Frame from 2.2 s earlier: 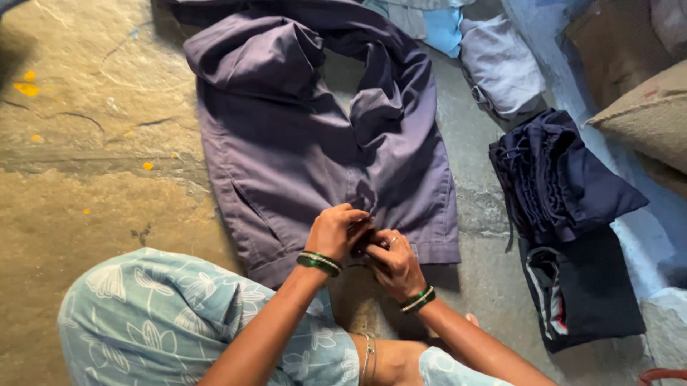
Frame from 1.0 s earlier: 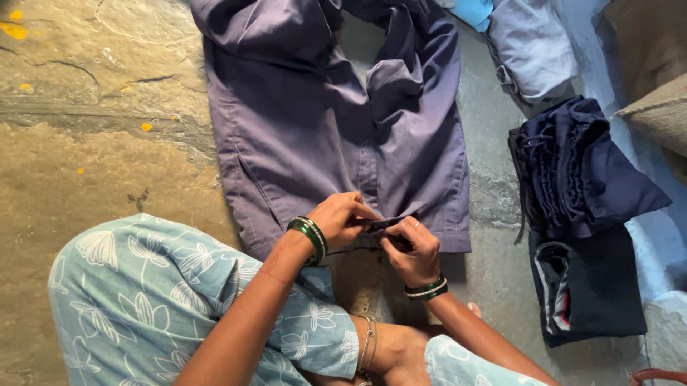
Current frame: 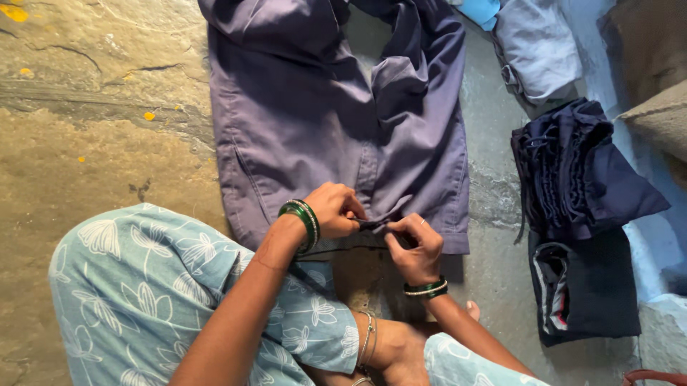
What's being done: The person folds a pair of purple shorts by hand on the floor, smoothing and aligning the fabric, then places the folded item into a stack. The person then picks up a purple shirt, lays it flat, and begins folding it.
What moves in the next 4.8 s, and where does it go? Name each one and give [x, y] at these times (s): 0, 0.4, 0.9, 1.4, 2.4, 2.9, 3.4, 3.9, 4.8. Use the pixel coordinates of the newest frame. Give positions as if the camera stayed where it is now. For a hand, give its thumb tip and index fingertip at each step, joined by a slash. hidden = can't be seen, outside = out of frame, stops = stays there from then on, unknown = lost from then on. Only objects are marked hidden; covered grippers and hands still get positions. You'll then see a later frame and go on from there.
purple trousers: [341, 105] [338, 106] [339, 106] [338, 106] [339, 106] [337, 107] [339, 106] [343, 99] [326, 157]
left hand: [351, 224]/[361, 216] [375, 240]/[358, 220] [381, 225]/[384, 219] [379, 223]/[385, 216] [377, 227]/[389, 219] [376, 230]/[390, 225] [355, 244]/[370, 224] [243, 200]/[223, 176] [187, 254]/[210, 229]
right hand: [389, 232]/[395, 228] [411, 248]/[410, 229] [411, 242]/[404, 227] [404, 236]/[402, 229] [406, 236]/[410, 226] [407, 236]/[412, 229] [422, 251]/[415, 233] [478, 243]/[469, 209] [459, 290]/[450, 291]

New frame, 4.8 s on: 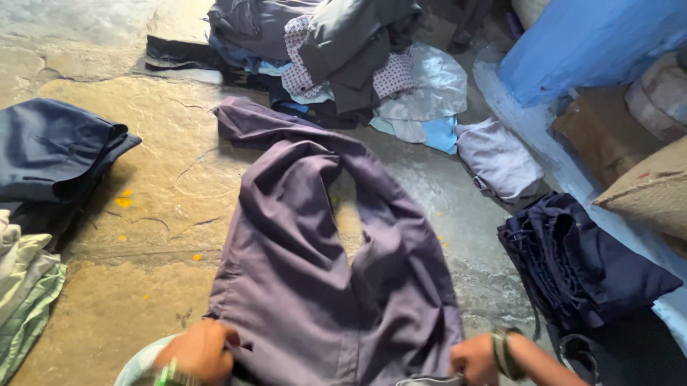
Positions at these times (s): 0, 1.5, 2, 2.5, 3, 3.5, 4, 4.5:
purple trousers: [327, 263] [330, 204] [328, 199] [334, 208] [325, 214] [320, 217] [321, 219] [349, 214]
left hand: [220, 361]/[238, 336] [321, 344]/[323, 322] [335, 325]/[342, 310] [332, 342]/[334, 328] [316, 342]/[316, 333] [301, 350]/[298, 340] [307, 350]/[303, 330] [347, 375]/[357, 348]
right hand: [472, 375]/[467, 379] [479, 265]/[478, 254] [475, 247]/[486, 249] [461, 269]/[473, 271] [454, 269]/[472, 264] [451, 278]/[472, 267] [435, 281]/[448, 283] [506, 270]/[510, 276]

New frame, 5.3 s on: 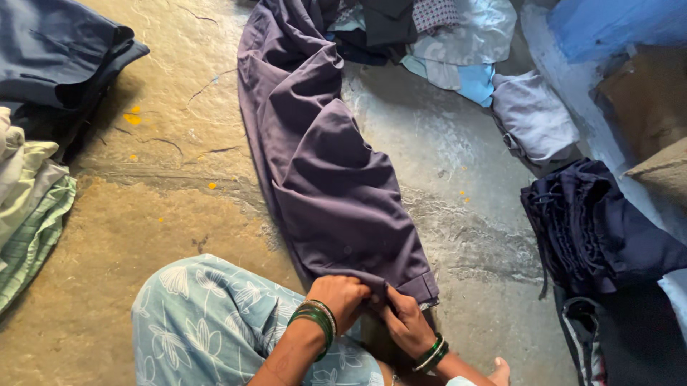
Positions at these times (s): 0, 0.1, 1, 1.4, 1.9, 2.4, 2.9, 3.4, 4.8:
purple trousers: [322, 161] [319, 161] [348, 177] [368, 192] [361, 179] [289, 195] [361, 193] [362, 191] [339, 185]
left hand: [355, 311]/[360, 303] [363, 302]/[365, 296] [383, 346]/[371, 332] [346, 191]/[324, 171] [292, 196]/[280, 179] [210, 197]/[186, 201] [318, 210]/[302, 208] [237, 159]/[218, 138] [234, 193]/[198, 172]
right hand: [377, 301]/[370, 285] [379, 300]/[371, 287] [436, 321]/[428, 315] [440, 330]/[439, 320] [496, 246]/[479, 234] [449, 212]/[440, 211] [536, 210]/[537, 194] [479, 226]/[478, 196] [418, 207]/[425, 174]

